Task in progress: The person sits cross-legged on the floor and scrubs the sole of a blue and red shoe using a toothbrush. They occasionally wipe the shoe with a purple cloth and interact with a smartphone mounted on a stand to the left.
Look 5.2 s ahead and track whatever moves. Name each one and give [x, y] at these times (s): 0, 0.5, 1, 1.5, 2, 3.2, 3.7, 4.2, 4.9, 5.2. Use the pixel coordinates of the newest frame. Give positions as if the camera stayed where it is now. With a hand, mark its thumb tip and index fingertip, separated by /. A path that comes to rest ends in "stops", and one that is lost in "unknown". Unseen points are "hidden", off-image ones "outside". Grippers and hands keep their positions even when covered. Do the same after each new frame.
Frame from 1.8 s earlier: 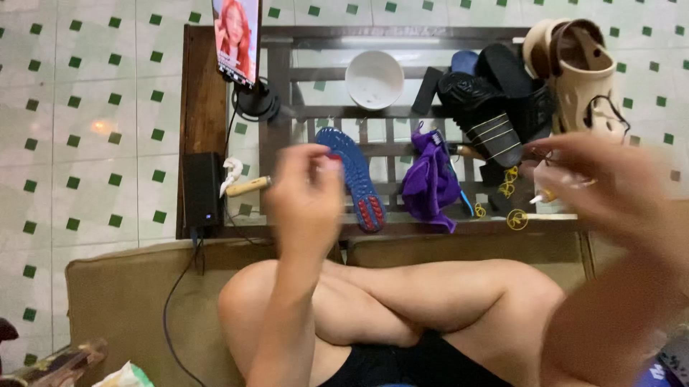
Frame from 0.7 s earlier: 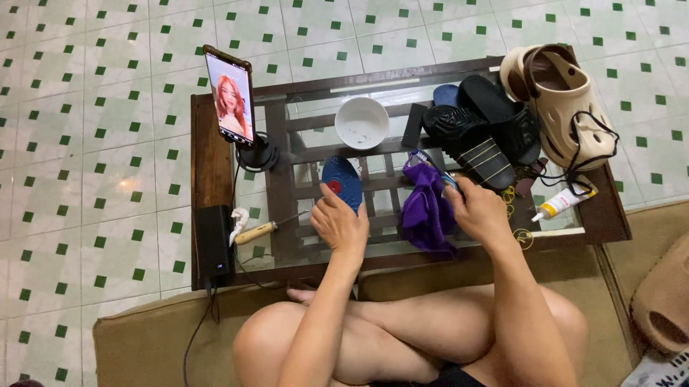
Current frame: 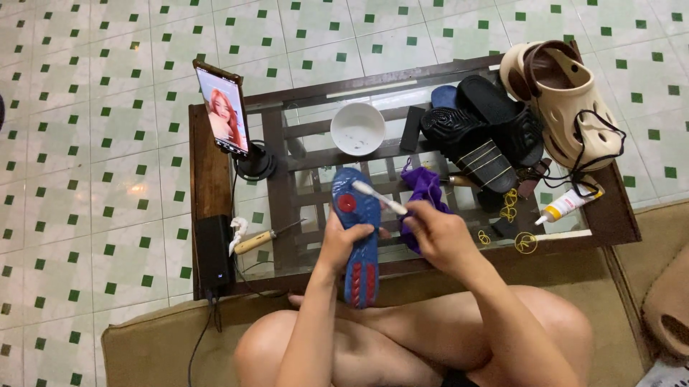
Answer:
white and blue toothbrush: [392, 204] [405, 188] [387, 212] [412, 184] [393, 203] [393, 209] [392, 220] [391, 211] [393, 212] [401, 206]
left hand: [374, 228]/[358, 203] [386, 236]/[389, 222] [385, 233]/[385, 222] [388, 232]/[390, 224] [381, 234]/[383, 226] [325, 201]/[367, 197] [332, 201]/[369, 202] [331, 204]/[367, 204] [331, 195]/[369, 197] [333, 201]/[372, 198]
right hand: [409, 221]/[404, 210] [421, 205]/[416, 197] [397, 225]/[394, 218] [421, 201]/[418, 193] [407, 215]/[400, 205] [410, 216]/[403, 212] [412, 223]/[400, 222] [407, 217]/[399, 217] [408, 220]/[403, 215] [417, 215]/[410, 211]

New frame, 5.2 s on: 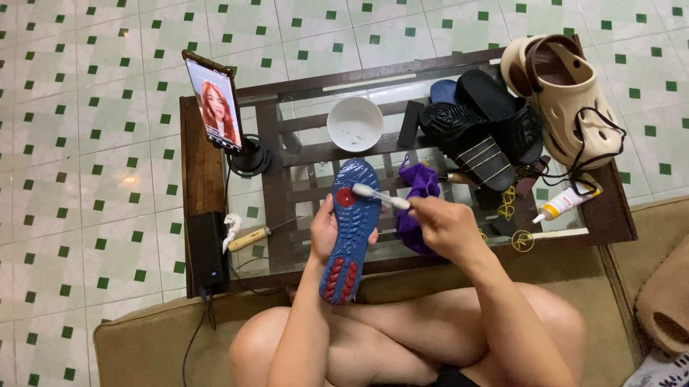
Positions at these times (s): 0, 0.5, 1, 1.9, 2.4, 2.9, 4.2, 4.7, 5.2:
white and blue toothbrush: [397, 202] [399, 199] [388, 224] [411, 188] [391, 217] [406, 190] [388, 218] [404, 189] [385, 210]
right hand: [413, 210]/[407, 206] [413, 209]/[409, 202] [405, 229]/[396, 223] [424, 199]/[420, 193] [406, 223]/[398, 217] [420, 202]/[415, 195] [400, 222]/[395, 216] [415, 203]/[413, 195] [396, 220]/[392, 216]

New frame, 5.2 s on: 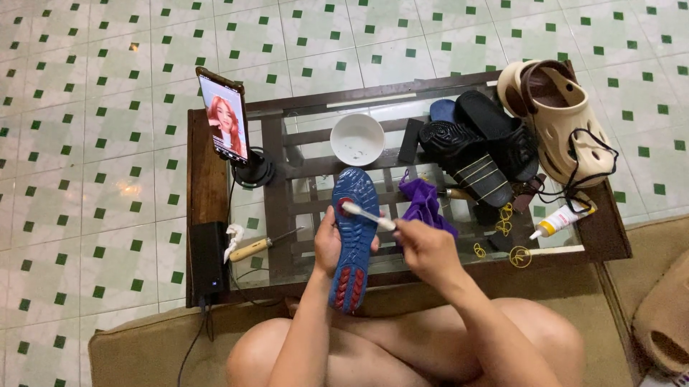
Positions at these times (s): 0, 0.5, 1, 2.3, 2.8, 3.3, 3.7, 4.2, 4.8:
white and blue toothbrush: [385, 223] [392, 215] [384, 223] [379, 235] [394, 211] [400, 211] [392, 223] [384, 230] [397, 220]
right hand: [395, 233]/[392, 229] [403, 225]/[399, 220] [396, 234]/[392, 231] [391, 242]/[386, 233] [403, 220]/[401, 213] [409, 222]/[408, 213] [402, 232]/[400, 226] [395, 236]/[392, 230] [405, 226]/[402, 219]

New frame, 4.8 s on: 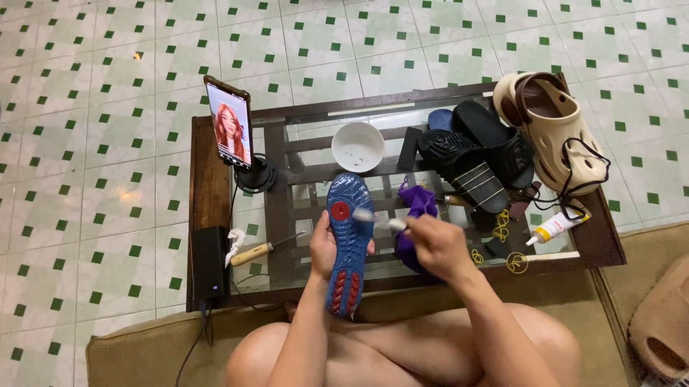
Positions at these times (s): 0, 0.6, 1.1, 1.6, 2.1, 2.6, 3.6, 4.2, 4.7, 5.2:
white and blue toothbrush: [396, 224] [390, 226] [402, 212] [393, 240] [395, 233] [407, 213] [388, 248] [407, 214] [392, 246] [415, 200]
left hand: [329, 209]/[366, 208] [326, 207]/[366, 217] [327, 207]/[365, 221] [334, 206]/[367, 218] [327, 208]/[366, 221] [324, 210]/[371, 225] [328, 212]/[367, 224] [330, 213]/[370, 218] [336, 209]/[366, 207] [327, 207]/[373, 222]
right hand: [404, 230]/[401, 223] [403, 231]/[396, 228] [412, 219]/[407, 213] [405, 240]/[396, 238] [406, 236]/[401, 232] [418, 220]/[412, 213] [400, 248]/[390, 245] [417, 223]/[411, 214] [403, 245]/[395, 241] [424, 212]/[420, 206]

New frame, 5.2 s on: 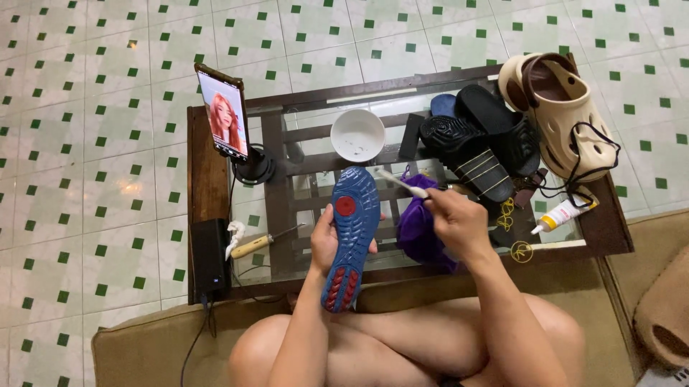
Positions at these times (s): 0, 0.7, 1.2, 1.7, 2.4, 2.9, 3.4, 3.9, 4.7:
blue and red shoe insole: [352, 239] [371, 250] [416, 277] [376, 255] [380, 246] [354, 239] stops
white and blue toothbrush: [417, 191] [397, 235] [439, 188] [377, 261] [471, 190] [425, 195] [400, 204] stops
purple cloth: [418, 224] [407, 206] [461, 191] [428, 222] [451, 210] [423, 215] [417, 202] stops
left hand: [326, 199]/[373, 214] [363, 231]/[374, 220] [414, 252]/[428, 291] [355, 222]/[389, 234] [358, 217]/[394, 221] [294, 201]/[259, 184] [245, 183]/[191, 156] [250, 174]/[180, 148] [260, 182]/[197, 160]
right hand: [426, 203]/[422, 197] [392, 243]/[390, 222] [437, 196]/[444, 188] [377, 260]/[381, 241] [454, 199]/[455, 193] [419, 206]/[423, 201] [401, 213]/[403, 205] stops

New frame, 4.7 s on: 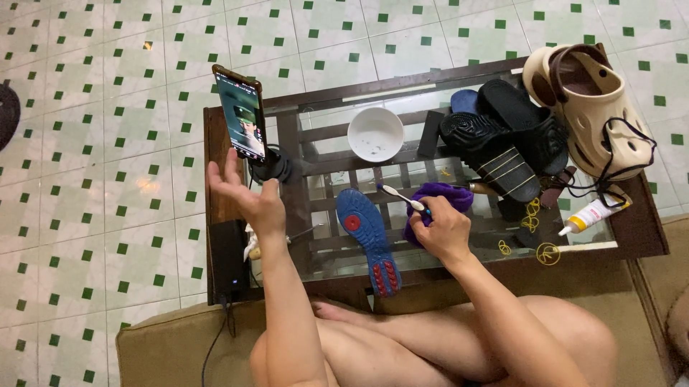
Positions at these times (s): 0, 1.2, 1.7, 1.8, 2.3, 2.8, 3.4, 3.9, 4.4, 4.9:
left hand: [275, 183]/[212, 162] [289, 176]/[226, 154] [276, 176]/[203, 160] [279, 175]/[208, 160] [276, 176]/[203, 155] [275, 171]/[202, 149] [267, 170]/[203, 151] [268, 173]/[203, 151] [253, 175]/[200, 162] [261, 179]/[217, 164]

